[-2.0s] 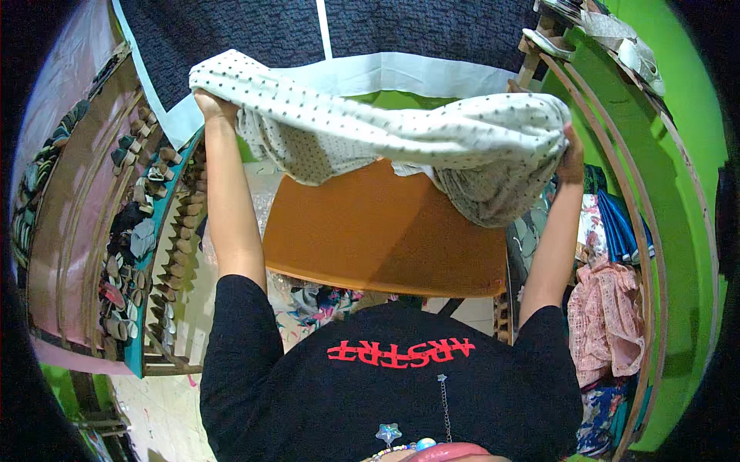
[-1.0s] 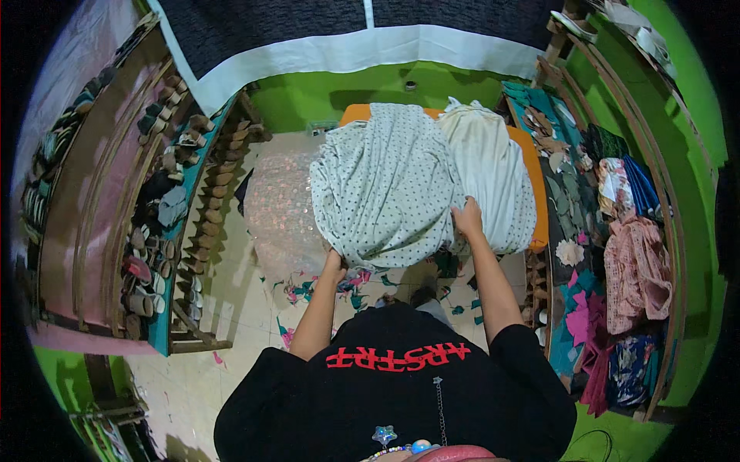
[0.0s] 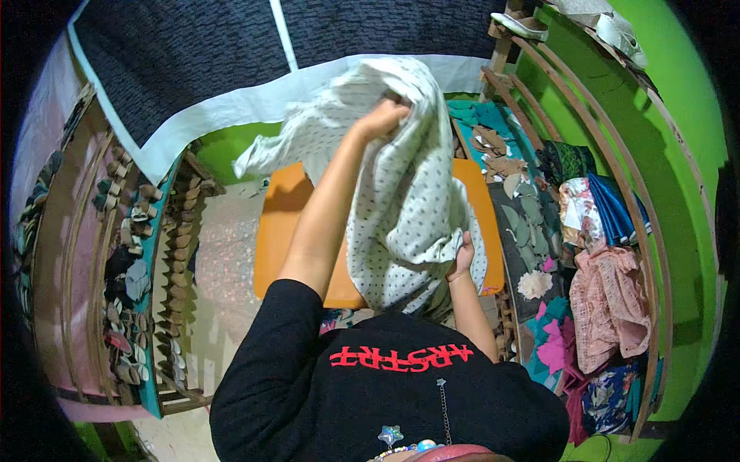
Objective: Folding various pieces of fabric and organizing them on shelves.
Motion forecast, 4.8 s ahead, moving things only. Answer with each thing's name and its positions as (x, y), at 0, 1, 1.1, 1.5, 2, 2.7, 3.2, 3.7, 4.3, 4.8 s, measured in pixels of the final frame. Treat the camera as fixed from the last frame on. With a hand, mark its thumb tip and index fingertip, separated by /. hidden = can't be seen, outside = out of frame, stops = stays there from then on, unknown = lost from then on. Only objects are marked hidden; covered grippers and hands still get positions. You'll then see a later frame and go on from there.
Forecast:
white star-patterned fabric: (399, 191) (427, 217) (414, 217) (416, 213) (364, 107) (355, 154) (377, 201) (375, 207) (371, 197) (353, 191)
left hand: (413, 111)/(407, 115) (396, 185)/(399, 192) (380, 200)/(377, 206) (363, 159)/(368, 165) (205, 87)/(224, 76) (160, 128)/(153, 123) (291, 181)/(302, 190) (278, 222)/(284, 225) (299, 221)/(306, 216) (274, 191)/(275, 200)
right hand: (468, 232)/(448, 220) (454, 250)/(446, 251) (444, 248)/(436, 251) (424, 265)/(441, 259) (450, 91)/(458, 93) (547, 87)/(532, 81) (460, 182)/(456, 191) (471, 220)/(479, 213) (425, 237)/(444, 212) (387, 219)/(401, 210)

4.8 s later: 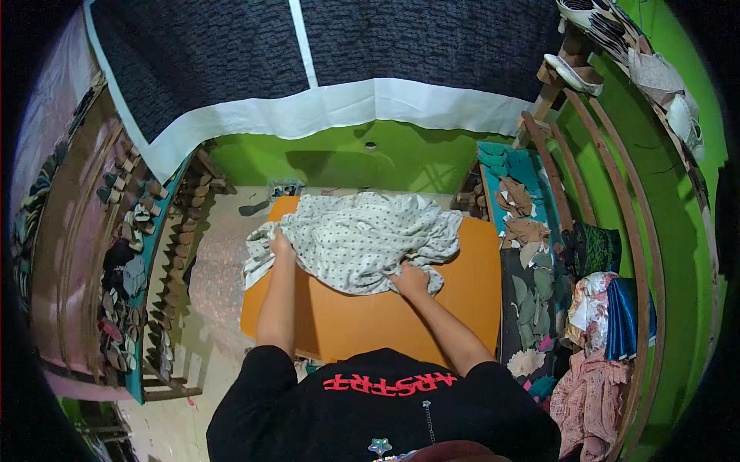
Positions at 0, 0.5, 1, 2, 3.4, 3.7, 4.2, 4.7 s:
white star-patterned fabric: (361, 240) (400, 193) (413, 116) (371, 265) (332, 340) (318, 363) (308, 390) (328, 326)
left hand: (278, 224)/(279, 231) (360, 103)/(356, 102) (270, 79)/(264, 69) (313, 298)/(302, 277) (246, 366)/(249, 357) (220, 363)/(226, 354) (191, 359)/(197, 348) (192, 315)/(208, 304)
right hand: (390, 279)/(407, 271) (426, 210)/(437, 206) (588, 132)/(560, 109) (438, 295)/(454, 274) (451, 395)/(468, 387) (488, 410)/(481, 397) (521, 444)/(517, 413) (538, 336)/(524, 318)

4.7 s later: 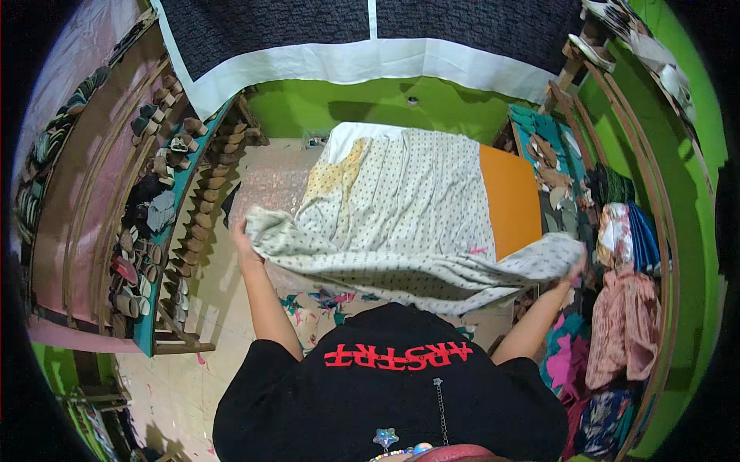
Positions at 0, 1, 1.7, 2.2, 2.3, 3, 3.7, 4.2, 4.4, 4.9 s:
white star-patterned fabric: (405, 219) (412, 218) (414, 208) (411, 204) (411, 205) (411, 210) (403, 207) (400, 202) (400, 205) (405, 218)
left hand: (245, 221)/(264, 212) (302, 244)/(297, 238) (339, 242)/(331, 241) (314, 222)/(311, 227) (328, 212)/(321, 216) (292, 204)/(288, 201) (348, 250)/(347, 244) (318, 265)/(313, 256) (331, 266)/(325, 253) (332, 250)/(316, 253)
right hand: (579, 249)/(565, 235) (504, 283)/(512, 275) (419, 200)/(420, 187) (352, 236)/(343, 220) (350, 238)/(344, 225) (383, 220)/(381, 211) (376, 248)/(377, 240) (392, 226)/(387, 225) (361, 256)/(349, 231) (347, 283)/(342, 279)

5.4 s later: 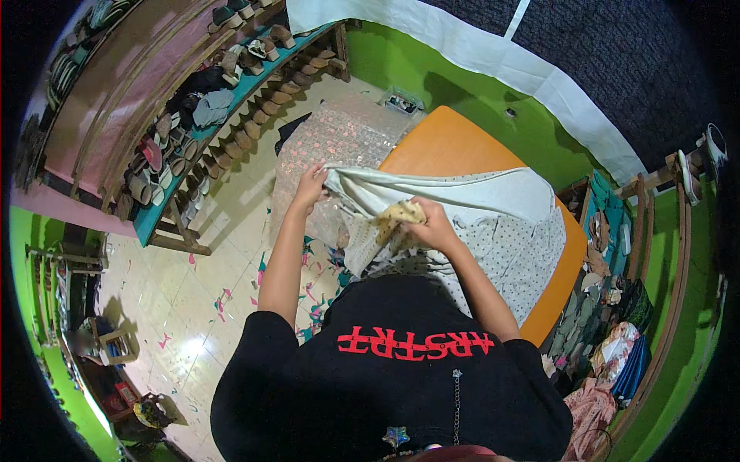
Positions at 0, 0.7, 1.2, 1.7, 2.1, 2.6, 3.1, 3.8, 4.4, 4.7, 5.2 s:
left hand: (327, 172)/(328, 169) (359, 131)/(357, 121) (374, 192)/(372, 198) (352, 185)/(348, 189) (325, 168)/(322, 162) (363, 187)/(367, 177) (352, 197)/(352, 176) (355, 204)/(349, 185) (340, 168)/(346, 166) (345, 158)/(351, 161) (359, 166)/(373, 160)
right hand: (408, 223)/(408, 217) (376, 216)/(382, 207) (385, 204)/(382, 206) (377, 216)/(380, 215) (380, 219)/(382, 209) (378, 190)/(371, 182) (384, 181)/(386, 176) (426, 149)/(428, 150) (397, 172)/(398, 161) (376, 208)/(354, 183) (374, 173)/(376, 144)

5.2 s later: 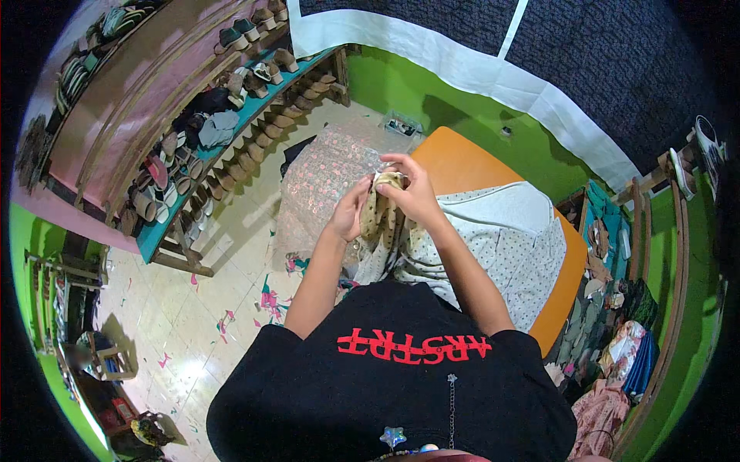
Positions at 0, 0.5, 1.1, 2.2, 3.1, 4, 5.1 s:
white star-patterned fabric: (472, 243) (470, 240) (470, 240) (474, 247) (493, 259) (489, 270) (474, 267)
left hand: (368, 183)/(381, 177) (368, 183)/(376, 182) (374, 194)/(379, 192) (352, 149)/(351, 147) (492, 237)/(497, 215) (477, 260)/(482, 236) (406, 223)/(401, 197)
right hand: (382, 189)/(384, 161) (388, 186)/(390, 167) (386, 202)/(388, 179) (541, 245)/(544, 243) (549, 233)/(554, 230) (538, 221)/(537, 218) (560, 257)/(568, 253)

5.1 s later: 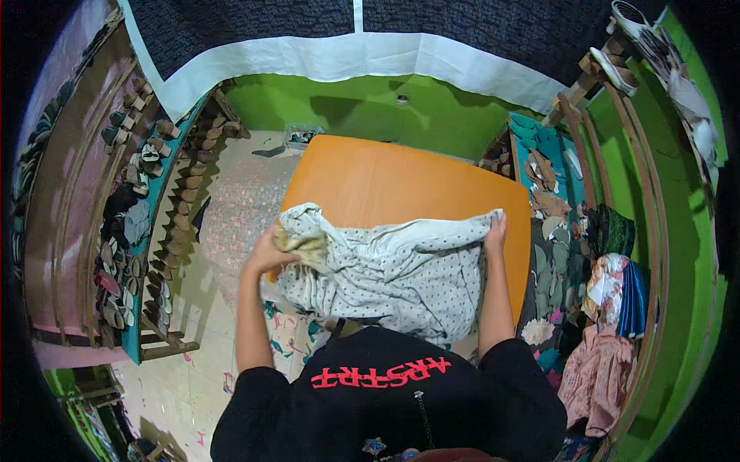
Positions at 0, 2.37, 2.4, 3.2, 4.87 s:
white star-patterned fabric: (391, 271) outside outside outside (308, 383)
left hand: (299, 260)/(288, 233) outside outside outside (116, 282)/(116, 276)
right hand: (494, 217)/(503, 207) outside outside outside (607, 356)/(614, 345)

